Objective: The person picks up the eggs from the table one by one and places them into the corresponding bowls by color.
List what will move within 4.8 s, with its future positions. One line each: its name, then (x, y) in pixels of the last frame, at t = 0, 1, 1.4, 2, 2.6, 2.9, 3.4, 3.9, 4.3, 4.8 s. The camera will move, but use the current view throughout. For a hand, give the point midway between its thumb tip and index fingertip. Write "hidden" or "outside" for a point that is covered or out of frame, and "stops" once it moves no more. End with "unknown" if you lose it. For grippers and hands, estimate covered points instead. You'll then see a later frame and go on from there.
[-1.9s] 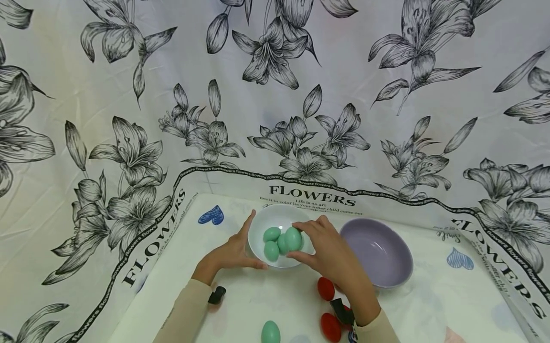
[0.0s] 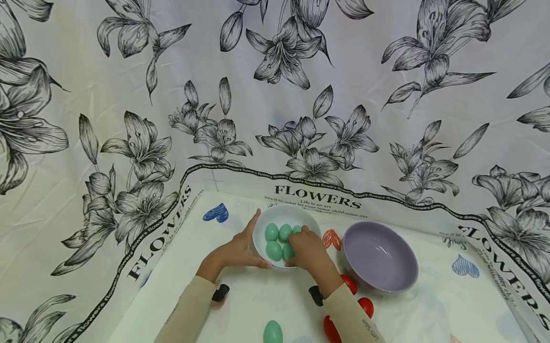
green egg: (273, 333) (273, 333) (273, 333) (273, 333) (273, 333) (273, 333) (273, 333) (274, 335) (293, 307) (321, 260)
right hand: (282, 260) (293, 252) (311, 261) (325, 285) (290, 315) (274, 338) outside outside (283, 311) (313, 265)

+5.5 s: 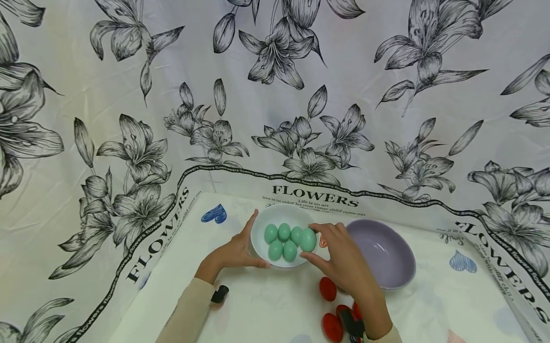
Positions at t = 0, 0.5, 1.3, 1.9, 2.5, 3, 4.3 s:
green egg: (308, 240) (300, 238) (299, 245) (298, 246) (298, 248) (301, 244) (303, 245)
right hand: (299, 243) (294, 242) (293, 251) (293, 253) (293, 251) (293, 244) (403, 267)

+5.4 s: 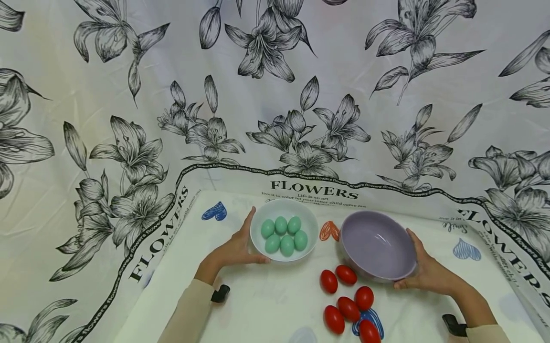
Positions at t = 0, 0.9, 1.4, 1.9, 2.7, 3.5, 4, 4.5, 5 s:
red egg: (329, 281) (329, 281) (329, 281) (331, 280) (351, 242) (369, 229) (370, 235) (368, 240) (366, 241)
left hand: (255, 235) (324, 274) (331, 270) (328, 282) (349, 244) (366, 231) (367, 237) (361, 244) (359, 246)

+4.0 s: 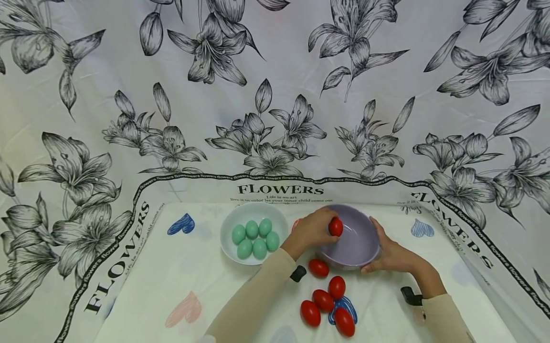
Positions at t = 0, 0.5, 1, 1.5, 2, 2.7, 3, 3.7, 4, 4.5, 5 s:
red egg: (310, 313) (310, 313) (310, 313) (310, 313) (310, 313) (311, 312) (311, 312) (311, 272) (324, 246) (335, 227) (331, 225)
left hand: (334, 229) (329, 237) (327, 239) (333, 239) (313, 304) (310, 316) (309, 316) (314, 272) (325, 248) (336, 230) (330, 227)

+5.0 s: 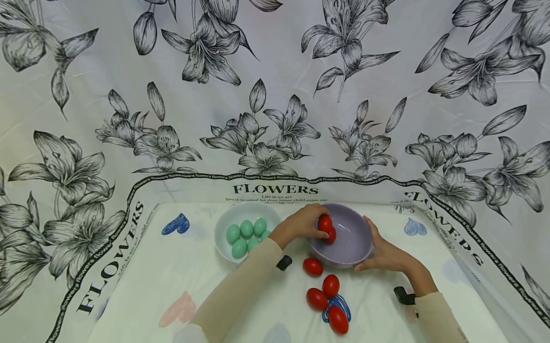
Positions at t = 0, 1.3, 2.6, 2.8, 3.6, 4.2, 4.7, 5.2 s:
red egg: (317, 299) (317, 299) (317, 299) (317, 299) (318, 299) (316, 283) (306, 262) (309, 234)
left hand: (324, 227) (328, 236) (310, 292) (314, 304) (318, 304) (316, 283) (306, 263) (308, 236)

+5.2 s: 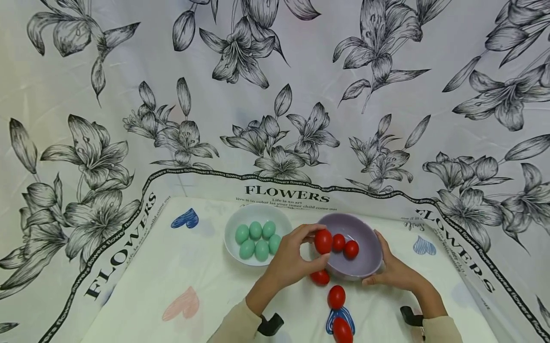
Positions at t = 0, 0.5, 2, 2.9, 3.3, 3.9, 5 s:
red egg: (323, 241) (330, 228) (333, 236) stops
left hand: (323, 243) (329, 230) (329, 241) (341, 234) (331, 258) (344, 320) (344, 335)

